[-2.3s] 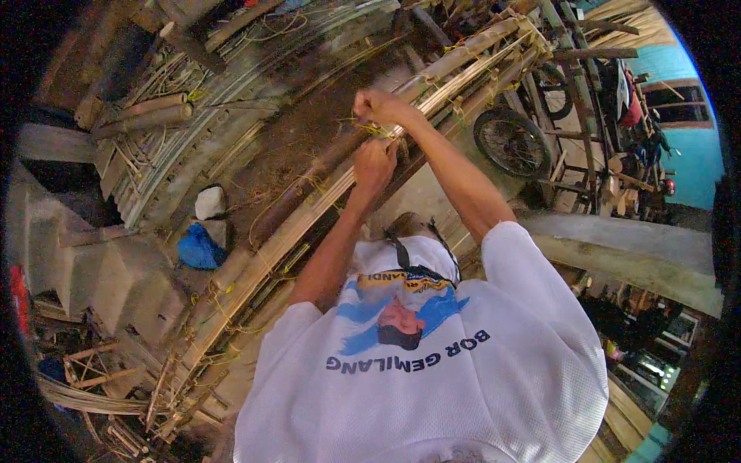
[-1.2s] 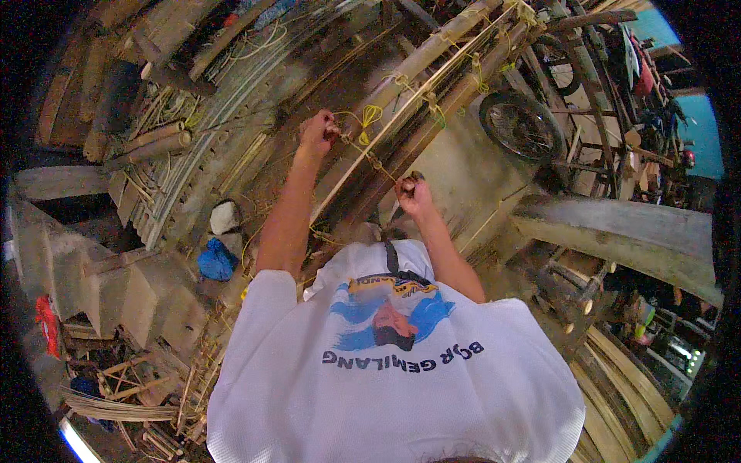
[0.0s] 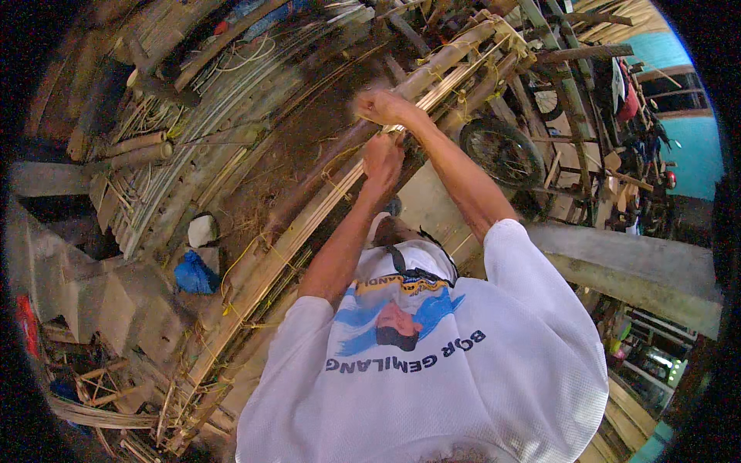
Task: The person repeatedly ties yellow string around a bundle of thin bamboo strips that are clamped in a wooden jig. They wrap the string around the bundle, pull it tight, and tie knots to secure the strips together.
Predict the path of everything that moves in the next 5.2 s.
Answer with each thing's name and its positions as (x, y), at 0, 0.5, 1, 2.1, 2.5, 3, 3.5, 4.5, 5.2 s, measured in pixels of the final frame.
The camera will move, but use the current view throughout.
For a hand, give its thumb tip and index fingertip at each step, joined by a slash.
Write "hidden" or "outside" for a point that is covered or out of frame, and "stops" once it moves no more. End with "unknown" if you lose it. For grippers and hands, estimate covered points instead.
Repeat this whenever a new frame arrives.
yellow string: (391, 128) (401, 140) (391, 144) (395, 125) (395, 125) (395, 125) (395, 125) (395, 125) hidden
yellow string: (452, 90) (452, 90) (452, 90) (440, 75) (448, 97) (437, 98) (445, 75) stops
left hand: (402, 142)/(394, 144) (398, 135)/(393, 138) (360, 93)/(359, 107) (438, 96)/(433, 96) (442, 89)/(438, 96) (391, 54)/(394, 65) (469, 65)/(460, 66) (473, 67)/(467, 71) (421, 32)/(427, 36)
right hand: (357, 109)/(366, 109) (432, 157)/(432, 161) (425, 173)/(419, 182) (428, 44)/(431, 46) (455, 125)/(459, 128) (451, 133)/(449, 133) (490, 100)/(491, 95) (509, 79)/(510, 82) (494, 109)/(492, 111)

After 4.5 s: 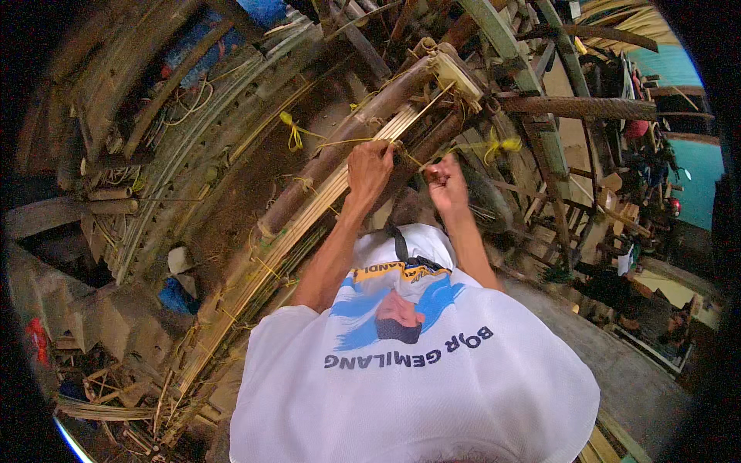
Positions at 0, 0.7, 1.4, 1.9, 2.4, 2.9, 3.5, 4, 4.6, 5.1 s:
yellow string: (446, 89) (446, 89) (453, 103) (412, 79) (438, 89) (433, 40) (423, 54) (405, 67) (453, 83) (443, 88)
left hand: (392, 147)/(387, 149) (341, 85)/(347, 92) (438, 101)/(431, 106) (437, 99)/(429, 103) (438, 92)/(433, 93) (417, 28)/(425, 41) (323, 44)/(335, 46) (314, 81)/(328, 81) (341, 35)/(354, 38) (307, 78)/(303, 91)
right hand: (450, 154)/(448, 160) (431, 186)/(427, 190) (492, 100)/(486, 100) (404, 47)/(406, 46) (490, 105)/(484, 111) (447, 21)/(446, 33) (461, 15)/(453, 21) outside (560, 79)/(548, 79) (521, 168)/(519, 168)

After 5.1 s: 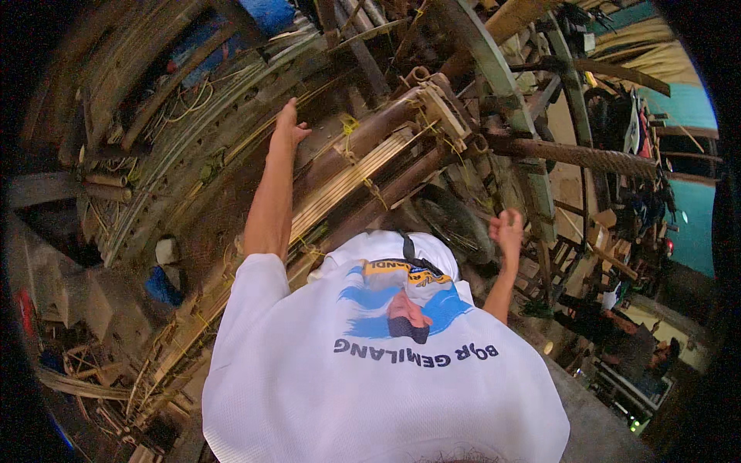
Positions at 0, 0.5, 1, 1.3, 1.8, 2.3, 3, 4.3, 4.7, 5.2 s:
yellow string: (368, 182) (350, 157) (292, 152) (280, 187) (294, 252) (303, 267) (281, 183) hidden hidden hidden
left hand: (299, 97)/(295, 108) (318, 128)/(320, 122) (203, 134)/(212, 125) (195, 199)/(196, 190) (253, 271)/(263, 282) (293, 309)/(302, 317) (216, 319)/(211, 299) (385, 321)/(389, 317) (348, 306)/(350, 307) (347, 317)/(348, 312)
right hand: (505, 210)/(503, 209) (454, 179)/(449, 177) (416, 163)/(409, 163) (390, 171)/(382, 174) (313, 196)/(311, 187) (305, 181)/(307, 178) (297, 156)/(302, 140) (349, 288)/(352, 279) (323, 294)/(317, 290) (319, 296)/(313, 291)

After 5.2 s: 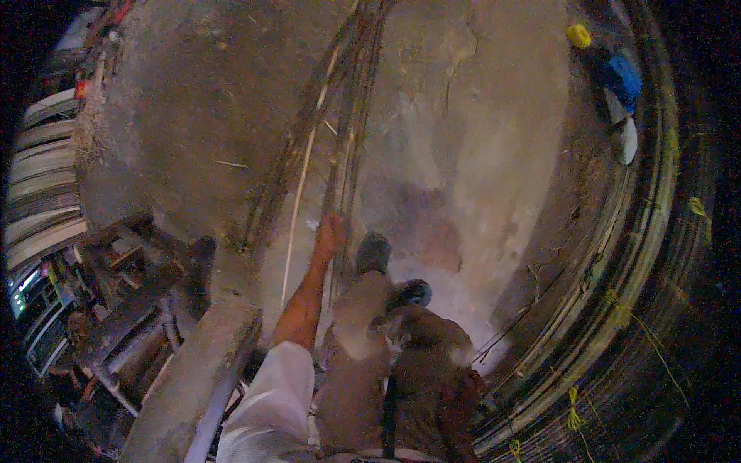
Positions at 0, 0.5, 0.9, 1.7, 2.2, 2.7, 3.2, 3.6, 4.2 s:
thin bamboo strip: (351, 133) hidden hidden hidden outside outside outside outside outside
left hand: (339, 218)/(342, 223) (343, 326)/(371, 312) unknown
right hand: (452, 385)/(463, 375) (430, 434)/(442, 401) unknown

